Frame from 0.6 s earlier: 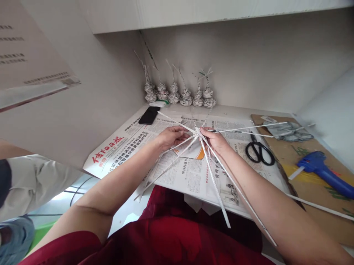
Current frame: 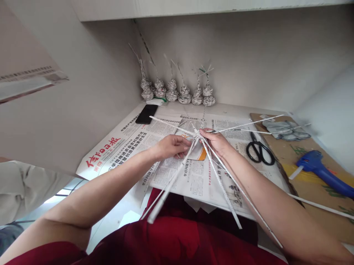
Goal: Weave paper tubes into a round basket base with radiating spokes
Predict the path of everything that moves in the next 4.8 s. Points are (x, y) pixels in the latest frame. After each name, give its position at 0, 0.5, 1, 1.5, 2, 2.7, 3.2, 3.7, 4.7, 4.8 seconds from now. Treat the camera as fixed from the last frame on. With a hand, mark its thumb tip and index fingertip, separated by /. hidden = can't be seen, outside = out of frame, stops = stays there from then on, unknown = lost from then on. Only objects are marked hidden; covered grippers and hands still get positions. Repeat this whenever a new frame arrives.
woven paper-tube basket base with radiating spokes: (197, 135) (196, 135) (197, 137) (193, 137) (189, 124) (180, 119) (185, 119) (179, 118) stops
left hand: (189, 149)/(192, 147) (193, 131)/(188, 132) (201, 131)/(196, 130) (195, 132)/(193, 131) (190, 120)/(186, 121) (180, 115)/(176, 115) (185, 115)/(182, 115) (179, 114)/(176, 115) stops
right hand: (199, 131)/(202, 133) (198, 132)/(201, 133) (198, 133)/(199, 134) (199, 130)/(198, 137) (213, 124)/(212, 123) (210, 135)/(211, 125) (210, 133)/(213, 122) (225, 132)/(222, 130) (193, 132)/(192, 129) (186, 128)/(185, 126)

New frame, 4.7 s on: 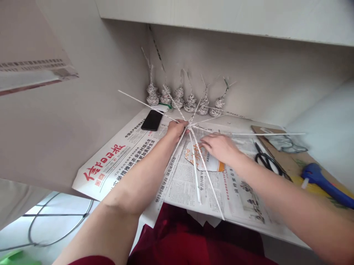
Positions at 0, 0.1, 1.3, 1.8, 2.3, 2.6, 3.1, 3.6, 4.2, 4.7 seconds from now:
woven paper-tube basket base with radiating spokes: (189, 126) (190, 125) (205, 141) (206, 143) (210, 144) stops
left hand: (189, 122)/(187, 122) (189, 121)/(187, 121) (206, 138)/(201, 136) (205, 140)/(201, 137) (208, 142)/(204, 140) (210, 143)/(205, 140) (209, 140)/(205, 140) (209, 141)/(205, 141) stops
right hand: (205, 141)/(203, 138) (196, 136)/(194, 134) (223, 142)/(222, 139) (232, 143)/(230, 134) (218, 143)/(217, 139) (215, 141)/(222, 137) (211, 146)/(213, 142) (211, 144)/(211, 143) (211, 144)/(212, 145) (209, 145)/(212, 148)

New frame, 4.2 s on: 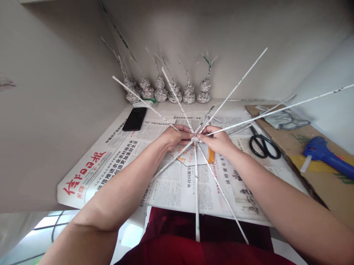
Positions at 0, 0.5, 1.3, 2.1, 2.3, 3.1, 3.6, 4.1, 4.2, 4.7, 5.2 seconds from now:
right hand: (197, 135)/(200, 136) (195, 136)/(200, 139) (196, 133)/(199, 137) (196, 134)/(201, 138) (197, 134)/(200, 138) (203, 128)/(205, 127) (207, 126)/(213, 123) (200, 130)/(200, 129) (200, 129)/(200, 130) (202, 136)/(201, 136) (201, 131)/(203, 132)

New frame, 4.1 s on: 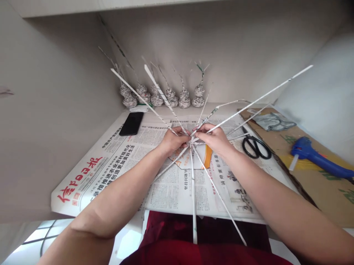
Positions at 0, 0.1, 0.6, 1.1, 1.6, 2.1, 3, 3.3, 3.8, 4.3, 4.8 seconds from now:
left hand: (192, 138)/(190, 134) (192, 138)/(190, 134) (191, 138)/(191, 134) (191, 135)/(188, 131) (189, 136)/(186, 134) (191, 137)/(188, 133) (190, 137)/(189, 133) (190, 138)/(188, 133) (195, 137)/(192, 133) (198, 142)/(193, 134) (191, 145)/(192, 136)
right hand: (195, 133)/(195, 132) (195, 133)/(196, 133) (197, 139)/(196, 139) (196, 134)/(198, 135) (193, 139)/(192, 136) (197, 141)/(194, 141) (199, 141)/(193, 142) (193, 141)/(193, 141) (195, 135)/(196, 134) (199, 133)/(194, 132) (200, 134)/(196, 135)

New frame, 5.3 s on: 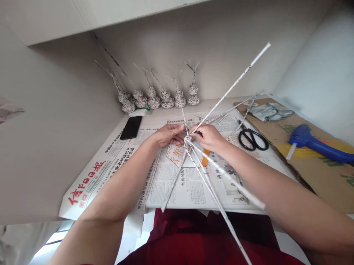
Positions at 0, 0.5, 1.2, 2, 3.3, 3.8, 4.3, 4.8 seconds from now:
left hand: (187, 125)/(187, 131) (187, 130)/(187, 133) (190, 143)/(187, 140) (191, 138)/(184, 136) (190, 141)/(186, 136) stops
right hand: (192, 133)/(188, 135) (190, 135)/(188, 136) (189, 136)/(188, 135) (192, 139)/(190, 140) (189, 139)/(188, 138) (191, 138)/(189, 139) (190, 137)/(191, 141) (190, 135)/(193, 137)

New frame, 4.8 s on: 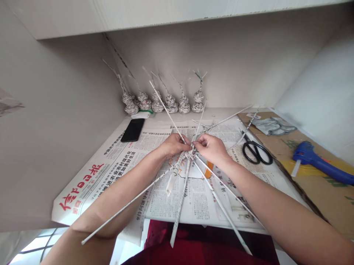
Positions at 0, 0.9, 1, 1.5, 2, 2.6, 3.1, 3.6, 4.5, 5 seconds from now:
woven paper-tube basket base with radiating spokes: (191, 154) (191, 153) (190, 154) (190, 154) (189, 152) (188, 152) (189, 149) (189, 148) (185, 146) (186, 149)
left hand: (193, 149)/(190, 146) (192, 150)/(191, 147) (192, 151)/(191, 147) (192, 150)/(194, 146) (193, 147)/(193, 142) (193, 147)/(192, 145) (192, 145)/(188, 143) (193, 144)/(190, 141) (187, 141)/(184, 139) (189, 143)/(187, 143)
right hand: (195, 143)/(197, 146) (197, 147)/(201, 148) (198, 150)/(200, 149) (197, 155)/(194, 150) (203, 149)/(198, 148) (205, 134)/(203, 129) (232, 121)/(224, 126) (203, 138)/(203, 136) (192, 140)/(194, 142) (195, 146)/(192, 145)

